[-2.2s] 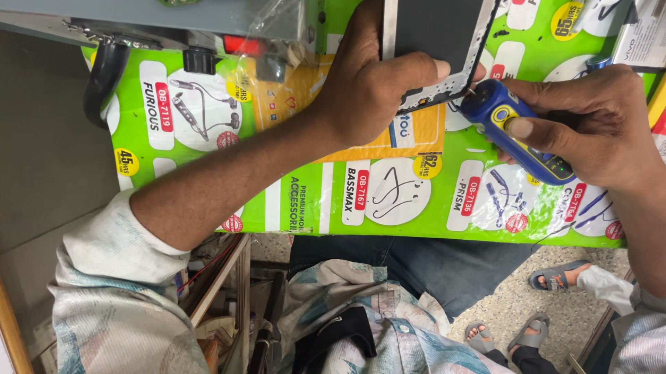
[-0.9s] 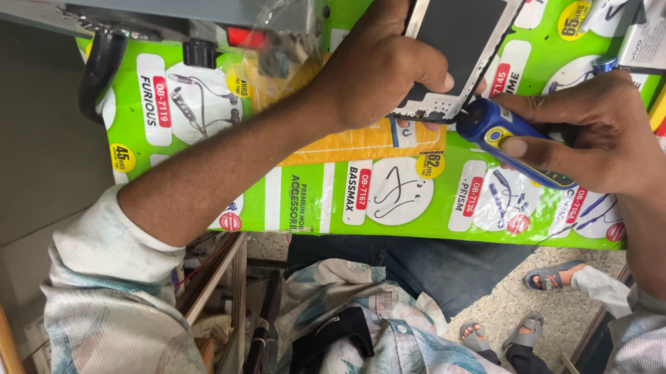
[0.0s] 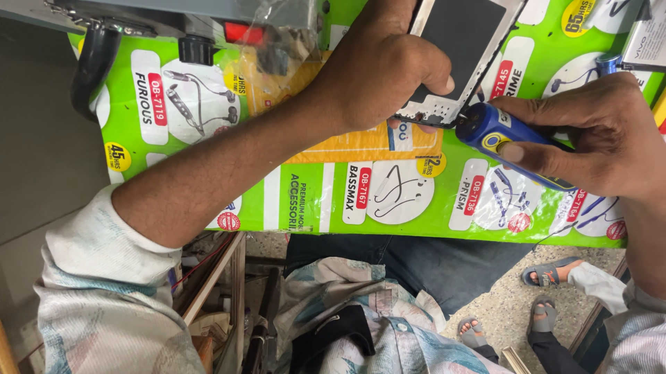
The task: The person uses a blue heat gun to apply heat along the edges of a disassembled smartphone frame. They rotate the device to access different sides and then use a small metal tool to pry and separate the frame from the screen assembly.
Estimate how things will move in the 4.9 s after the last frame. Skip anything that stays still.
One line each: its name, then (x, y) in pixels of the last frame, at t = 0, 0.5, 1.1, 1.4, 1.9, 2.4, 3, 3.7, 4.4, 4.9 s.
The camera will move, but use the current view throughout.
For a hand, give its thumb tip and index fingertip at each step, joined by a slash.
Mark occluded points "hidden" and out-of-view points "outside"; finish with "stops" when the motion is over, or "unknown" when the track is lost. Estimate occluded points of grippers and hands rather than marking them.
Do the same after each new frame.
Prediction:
smartphone frame: (466, 42) (467, 44) (469, 43) (469, 46) (475, 48) (479, 49) (480, 49) (485, 52) (488, 54) (504, 53)
blue handheld electric tool: (514, 145) (518, 141) (515, 145) (517, 142) (526, 134) (530, 129) (537, 125) (571, 102) (584, 97) (606, 91)
left hand: (444, 83)/(444, 33) (442, 87)/(451, 25) (441, 88)/(453, 24) (438, 92)/(452, 29) (438, 103)/(460, 45) (441, 104)/(457, 61) (437, 104)/(443, 70) (432, 112)/(452, 73) (434, 115)/(451, 80) (437, 119)/(455, 82)
right hand: (510, 153)/(504, 110) (513, 146)/(504, 106) (513, 154)/(503, 111) (515, 149)/(504, 106) (522, 132)/(516, 96) (526, 127)/(526, 84) (534, 120)/(526, 81) (568, 102)/(549, 56) (585, 96)/(559, 53) (606, 87)/(575, 50)

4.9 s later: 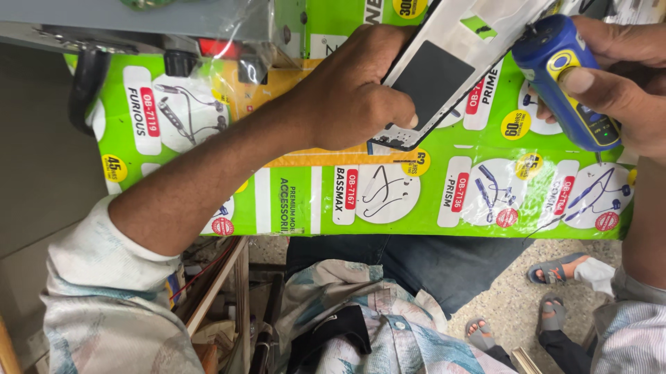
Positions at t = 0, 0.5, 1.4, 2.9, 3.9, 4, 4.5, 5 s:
smartphone frame: (463, 52) (470, 52) (466, 56) (520, 66) (505, 61) (505, 59) (518, 55) (496, 59)
blue handheld electric tool: (566, 83) (584, 75) (595, 72) (577, 73) (604, 75) (578, 90) (590, 81) (569, 85)
left hand: (406, 117)/(422, 81) (404, 121)/(423, 87) (403, 123)/(435, 83) (400, 140)/(438, 95) (405, 141)/(432, 103) (407, 140)/(429, 105) (410, 145)/(425, 111) (404, 139)/(432, 95)
right hand: (564, 80)/(537, 46) (579, 69)/(549, 32) (590, 61)/(558, 37) (580, 65)/(569, 46) (597, 72)/(566, 51) (576, 90)/(557, 51) (595, 75)/(566, 50) (574, 81)/(545, 45)

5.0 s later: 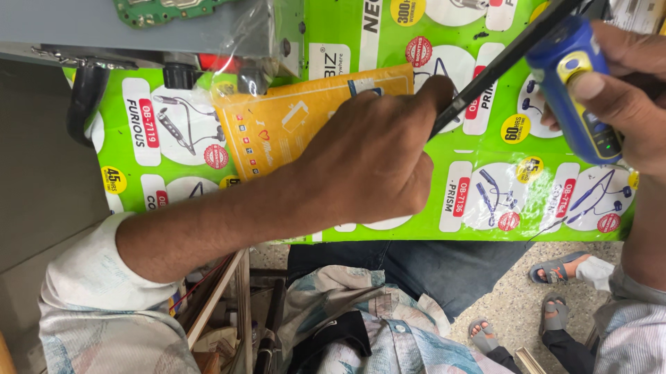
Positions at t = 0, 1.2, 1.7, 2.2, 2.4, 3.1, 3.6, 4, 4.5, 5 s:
smartphone frame: (502, 64) (436, 57) (424, 42) (407, 41) (405, 46) (401, 46) (385, 46) (382, 47) (380, 52) (383, 53)
blue handheld electric tool: (574, 88) (507, 136) (517, 123) (510, 117) stops
left hand: (409, 146)/(436, 101) (430, 102)/(430, 64) (444, 82)/(438, 50) (445, 85)/(445, 59) (443, 89)/(441, 59) (448, 88)/(451, 60) (447, 92)/(450, 63) (446, 96)/(450, 67) (447, 97)/(453, 71) (446, 99)/(450, 72)
right hand: (581, 85)/(549, 48) (499, 144)/(503, 101) (512, 118)/(509, 74) (518, 117)/(509, 71) (519, 117)/(509, 74) (512, 121)/(507, 76) (513, 118)/(506, 72) (510, 116)/(500, 75) (513, 113)/(496, 77) (516, 112)/(497, 75)

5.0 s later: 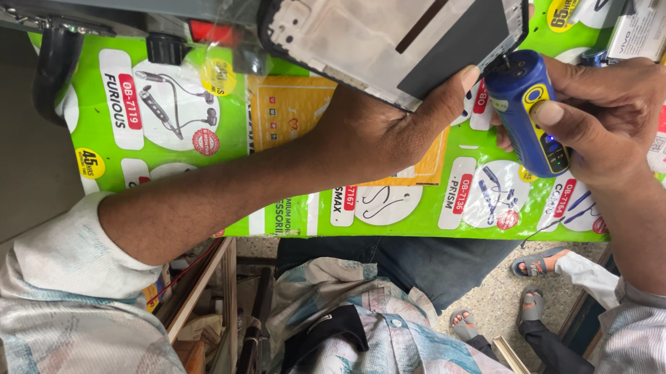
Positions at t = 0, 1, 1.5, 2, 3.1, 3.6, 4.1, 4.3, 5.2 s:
smartphone frame: (401, 36) (409, 31) (437, 42) (424, 42) (432, 42) (429, 35) (437, 38) (436, 37) (495, 22)
blue handheld electric tool: (527, 112) (542, 110) (584, 92) (568, 118) (529, 120) (522, 126) (517, 132) (518, 131) (587, 129)
left hand: (469, 91)/(475, 62) (464, 89)/(469, 59) (466, 108)/(473, 60) (455, 104)/(462, 64) (456, 104)/(460, 71) (461, 96)/(469, 50) (465, 92)/(466, 56) (466, 92)/(469, 60) (450, 140)/(465, 111)
right hand: (537, 109)/(517, 68) (556, 105)/(528, 68) (612, 102)/(556, 78) (568, 144)/(543, 78) (531, 132)/(527, 78) (521, 138)/(519, 87) (519, 141)/(514, 87) (523, 143)/(521, 90) (627, 138)/(571, 84)

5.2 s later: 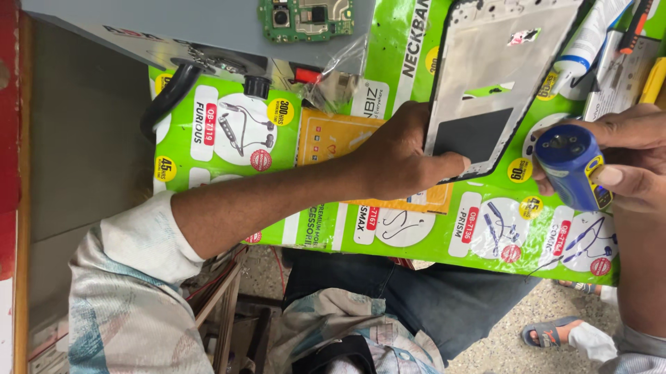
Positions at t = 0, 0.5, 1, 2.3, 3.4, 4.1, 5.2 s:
smartphone frame: (497, 83) (512, 98) (491, 167) (530, 141) (537, 132) (535, 130) (419, 183)
blue handheld electric tool: (572, 166) (606, 153) (624, 128) (652, 155) (623, 156) (615, 164) (536, 197)
yellow plastic packet: (375, 161) (375, 161) (352, 176) (341, 157) stops
left hand: (464, 165)/(476, 146) (458, 178)/(474, 157) (438, 216)/(450, 191) (452, 144)/(465, 112) (473, 152)/(477, 104) (473, 143)/(482, 94) (456, 134)/(474, 124)
right hand: (603, 173)/(557, 132) (651, 152)/(593, 91) (577, 143)/(629, 92) (581, 166)/(651, 112) (594, 156)/(626, 82) (587, 147)/(586, 84) (533, 207)/(482, 174)

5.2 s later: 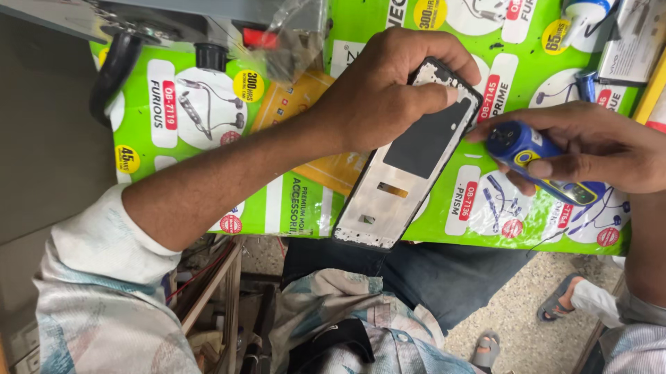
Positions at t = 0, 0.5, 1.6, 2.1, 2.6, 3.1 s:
blue handheld electric tool: (541, 164) (524, 188) (516, 196) stops
left hand: (449, 95)/(470, 82) (453, 95)/(472, 81) (455, 103)/(482, 93) (453, 108)/(479, 99) stops
right hand: (538, 176)/(480, 141) (501, 202)/(468, 159) (491, 202)/(469, 172) stops

